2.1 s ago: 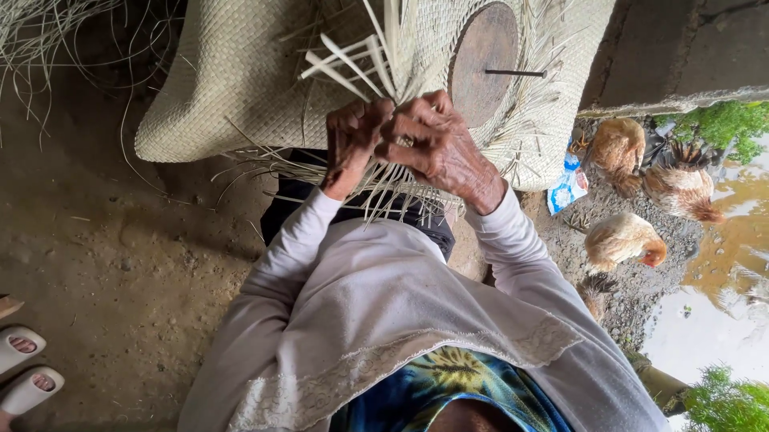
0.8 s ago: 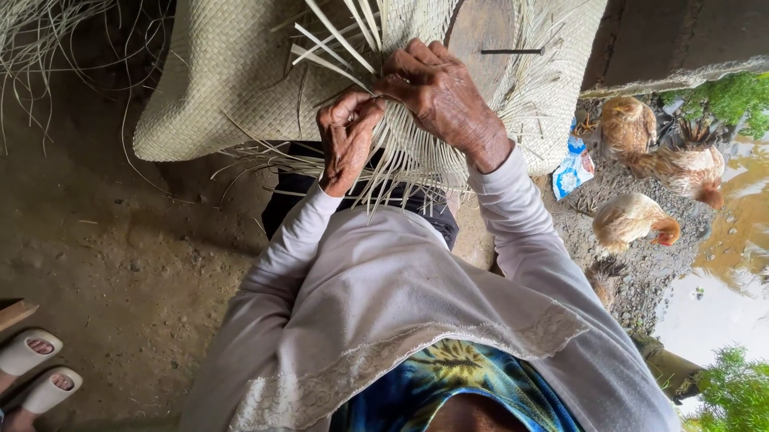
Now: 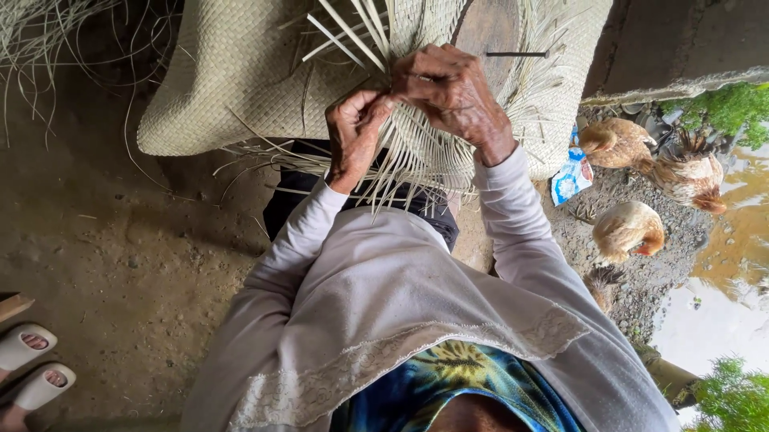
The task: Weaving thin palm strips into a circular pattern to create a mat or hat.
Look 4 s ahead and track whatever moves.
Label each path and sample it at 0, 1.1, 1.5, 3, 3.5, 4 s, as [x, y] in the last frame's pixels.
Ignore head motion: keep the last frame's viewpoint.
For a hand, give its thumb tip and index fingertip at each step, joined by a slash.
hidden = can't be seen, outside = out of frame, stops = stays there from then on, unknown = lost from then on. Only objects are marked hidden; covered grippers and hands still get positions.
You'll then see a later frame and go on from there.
right hand: [392, 86]/[391, 94] [389, 75]/[398, 68] [411, 89]/[399, 90] [485, 32]/[475, 70] [388, 76]/[393, 76] [388, 69]/[389, 70]

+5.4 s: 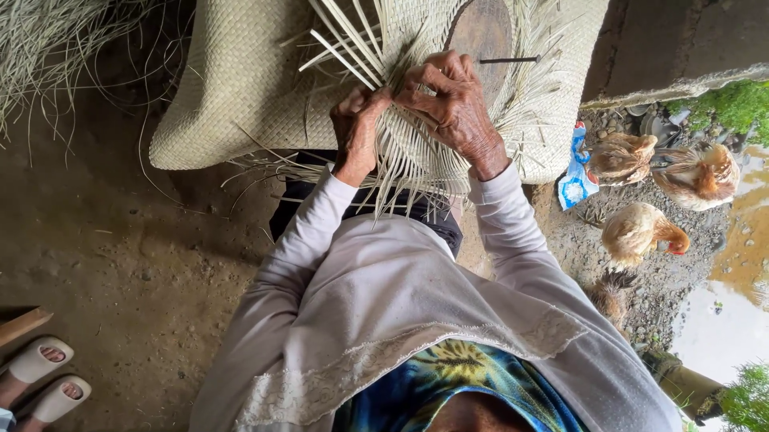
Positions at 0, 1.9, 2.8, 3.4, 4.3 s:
left hand: [389, 93]/[383, 108] [375, 97]/[377, 107] [390, 96]/[388, 96] [385, 91]/[376, 112] [387, 88]/[380, 84]
right hand: [399, 97]/[394, 95] [414, 55]/[417, 64] [383, 68]/[392, 68] [388, 80]/[390, 83] [395, 88]/[389, 84]

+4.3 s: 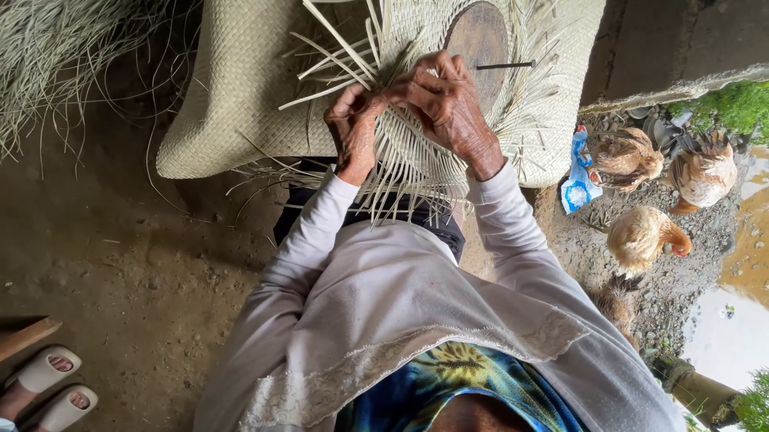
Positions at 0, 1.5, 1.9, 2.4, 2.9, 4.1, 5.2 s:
left hand: [384, 95]/[377, 92] [380, 97]/[375, 103] [373, 100]/[373, 110] [386, 97]/[386, 92] [378, 91]/[381, 101] [388, 90]/[383, 92] [364, 92]/[368, 97]
right hand: [392, 95]/[385, 91] [388, 76]/[401, 80] [374, 101]/[370, 76] [386, 81]/[391, 85] [391, 76]/[390, 78] [414, 104]/[398, 106] [377, 115]/[389, 105]

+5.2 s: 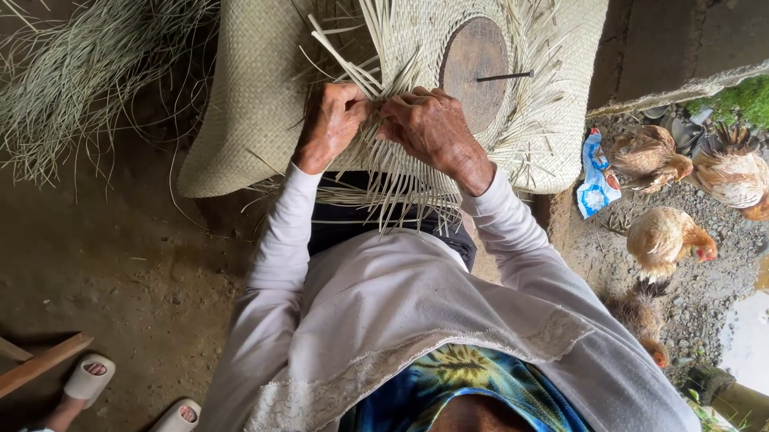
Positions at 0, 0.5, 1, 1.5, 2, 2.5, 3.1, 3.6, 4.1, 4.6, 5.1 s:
left hand: [366, 106]/[370, 111] [376, 107]/[375, 108] [376, 103]/[372, 118] [385, 102]/[387, 101] [387, 98]/[379, 112] [389, 96]/[387, 91] [384, 98]/[377, 88] [380, 101]/[375, 103] [365, 90]/[346, 112] [376, 100]/[381, 102] [384, 101]/[379, 106]
right hand: [378, 129]/[390, 119] [389, 106]/[403, 110] [390, 99]/[386, 85] [387, 99]/[391, 99] [387, 81]/[398, 82] [384, 71]/[390, 74] [408, 96]/[393, 96] [393, 92]/[390, 96] [381, 124]/[378, 103] [381, 125]/[397, 114] [401, 86]/[409, 91]

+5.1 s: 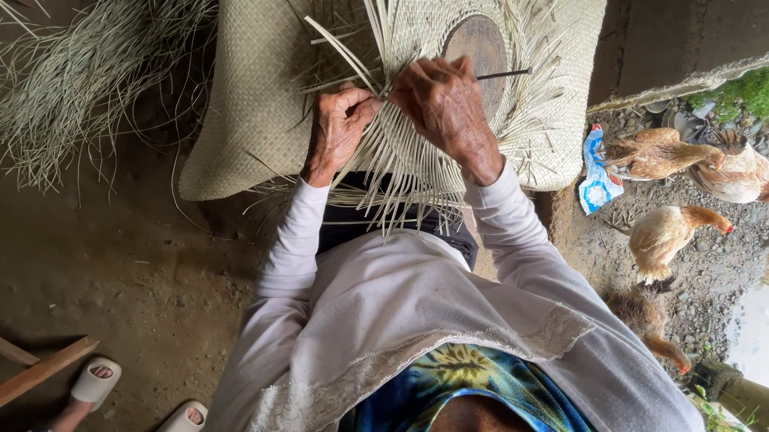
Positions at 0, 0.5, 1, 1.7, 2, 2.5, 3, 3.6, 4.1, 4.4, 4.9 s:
left hand: [380, 102]/[376, 108] [366, 103]/[361, 117] [379, 99]/[376, 107] [380, 94]/[368, 116] [380, 91]/[370, 109] [382, 95]/[377, 87] [381, 96]/[377, 88] [365, 91]/[345, 112] [371, 99]/[372, 103] [369, 95]/[362, 116] [362, 102]/[359, 113]
right hand: [396, 87]/[405, 92] [371, 93]/[375, 82] [393, 85]/[386, 79] [378, 83]/[378, 81] [373, 73]/[382, 65] [385, 98]/[383, 97] [383, 89]/[384, 85] [377, 120]/[383, 110] [386, 100]/[398, 106] [397, 65]/[410, 65] [373, 79]/[386, 83]

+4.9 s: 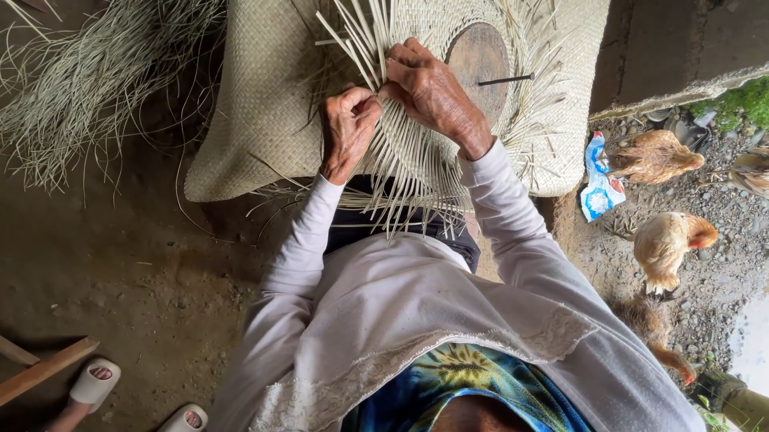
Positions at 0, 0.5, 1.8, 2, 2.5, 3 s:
left hand: [369, 107]/[365, 117] [383, 100]/[380, 109] [353, 98]/[355, 100] [381, 95]/[384, 91] [387, 98]/[379, 86] [382, 86]/[383, 90]
right hand: [381, 84]/[393, 88] [382, 74]/[389, 80] [392, 89]/[397, 86] [392, 99]/[394, 99] [392, 83]/[383, 80] [382, 109]/[380, 106]

